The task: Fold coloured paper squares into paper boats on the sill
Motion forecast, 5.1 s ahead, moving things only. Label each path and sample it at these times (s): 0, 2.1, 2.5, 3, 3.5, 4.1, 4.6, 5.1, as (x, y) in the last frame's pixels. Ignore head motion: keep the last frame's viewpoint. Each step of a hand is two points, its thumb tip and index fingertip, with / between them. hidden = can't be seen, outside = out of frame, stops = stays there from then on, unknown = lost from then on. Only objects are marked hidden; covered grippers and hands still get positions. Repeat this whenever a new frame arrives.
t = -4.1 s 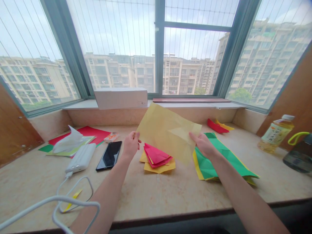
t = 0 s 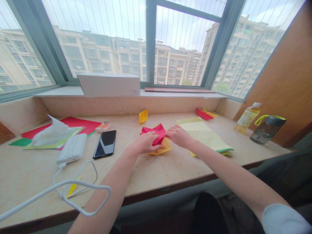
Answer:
stack of red and yellow paper squares: (156, 138) (160, 142) (162, 143) stops
right hand: (167, 137)/(167, 138) (172, 154)/(169, 152) (189, 134)/(188, 128) (199, 129)/(200, 127) (207, 132)/(210, 128) (204, 132)/(208, 128) (201, 128)/(204, 124) (202, 117)/(202, 118)

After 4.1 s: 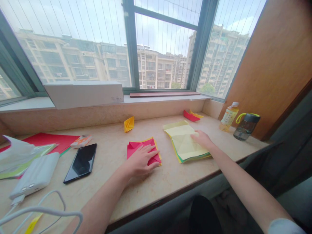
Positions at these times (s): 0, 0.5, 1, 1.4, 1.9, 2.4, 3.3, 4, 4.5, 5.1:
red origami paper: (191, 116) (191, 116) (187, 115) (183, 113) (131, 130) (144, 141) (146, 140) (148, 138) (148, 139) (148, 136)
left hand: (159, 164)/(160, 153) (157, 158)/(159, 150) (153, 154)/(156, 149) (151, 151)/(155, 141) (132, 136)/(124, 126) (143, 140)/(137, 130) (144, 143)/(140, 132) (143, 140)/(146, 138) (142, 138)/(143, 133) (140, 136)/(138, 130)
right hand: (192, 135)/(196, 131) (189, 131)/(191, 127) (189, 120)/(190, 121) (186, 118)/(184, 120) (143, 148)/(140, 150) (151, 144)/(147, 140) (156, 140)/(150, 136) (155, 138)/(155, 133) (157, 136)/(156, 140) (161, 129)/(159, 133)

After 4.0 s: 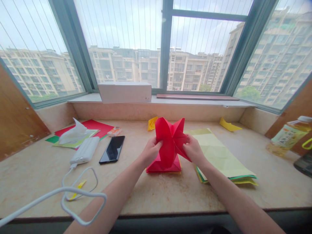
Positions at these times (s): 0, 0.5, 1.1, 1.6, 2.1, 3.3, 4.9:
red origami paper: (170, 140) (170, 141) (171, 138) (174, 143) (178, 138) (165, 142) (159, 126)
left hand: (165, 141)/(168, 140) (164, 139)/(165, 133) (162, 137)/(161, 129) (160, 136)/(161, 130) (160, 138)/(161, 130) (151, 132)/(151, 129) unknown
right hand: (177, 141)/(178, 137) (180, 140)/(178, 144) (185, 133)/(182, 137) (191, 130)/(188, 133) (199, 129)/(196, 129) (188, 136)/(187, 138) (184, 140)/(182, 144)

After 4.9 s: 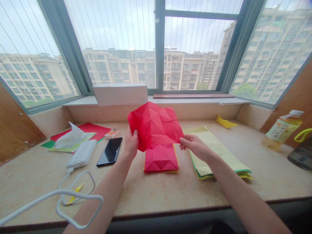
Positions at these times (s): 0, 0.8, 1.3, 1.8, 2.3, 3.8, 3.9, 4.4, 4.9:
red origami paper: (155, 126) (163, 129) (175, 135) (186, 131) (187, 129) (182, 130) (181, 131) (180, 151) (177, 151)
right hand: (180, 139)/(179, 144) (192, 131)/(190, 135) (196, 128)/(194, 129) (204, 125)/(202, 125) (205, 124)/(203, 122) (204, 126)/(202, 125) (201, 128)/(200, 127) (194, 134)/(191, 134) (194, 133)/(191, 134)

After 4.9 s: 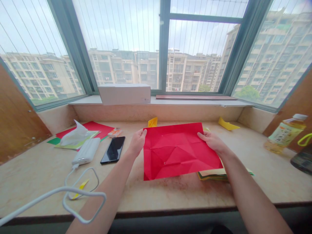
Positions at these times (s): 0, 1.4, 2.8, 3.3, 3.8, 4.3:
red origami paper: (178, 151) (213, 156) (217, 152) (214, 152) stops
yellow origami paper boat: (228, 125) (228, 125) (228, 125) (226, 120) (176, 116) (164, 136)
left hand: (148, 129)/(151, 133) (156, 139)/(156, 145) (212, 162)/(214, 155) (214, 163)/(214, 155) (178, 130)/(176, 128) (161, 135)/(165, 139)
right hand: (196, 133)/(193, 134) (202, 141)/(205, 133) (201, 130)/(201, 128) (233, 126)/(230, 126) (191, 125)/(187, 124) (171, 147)/(167, 141)

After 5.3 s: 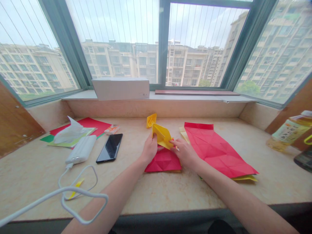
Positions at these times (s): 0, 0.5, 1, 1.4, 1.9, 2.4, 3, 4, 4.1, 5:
yellow origami paper boat: (163, 136) (159, 133) (159, 132) (161, 131) (163, 131) (161, 131) (162, 133) (171, 129) (175, 132) (175, 133)
left hand: (157, 133)/(160, 132) (154, 131)/(158, 131) (157, 130)/(155, 130) (159, 136)/(160, 132) (160, 135)/(161, 133) (158, 134)/(159, 132) (159, 135)/(159, 133) (165, 138)/(166, 136) (167, 140)/(168, 138) (162, 135)/(165, 133)
right hand: (173, 148)/(168, 143) (175, 141)/(173, 143) (171, 150)/(167, 153) (176, 141)/(172, 136) (182, 133)/(181, 134) (181, 136)/(178, 134) (181, 136)/(179, 136) (197, 124)/(192, 125) (200, 123)/(194, 124) (199, 124)/(198, 124)

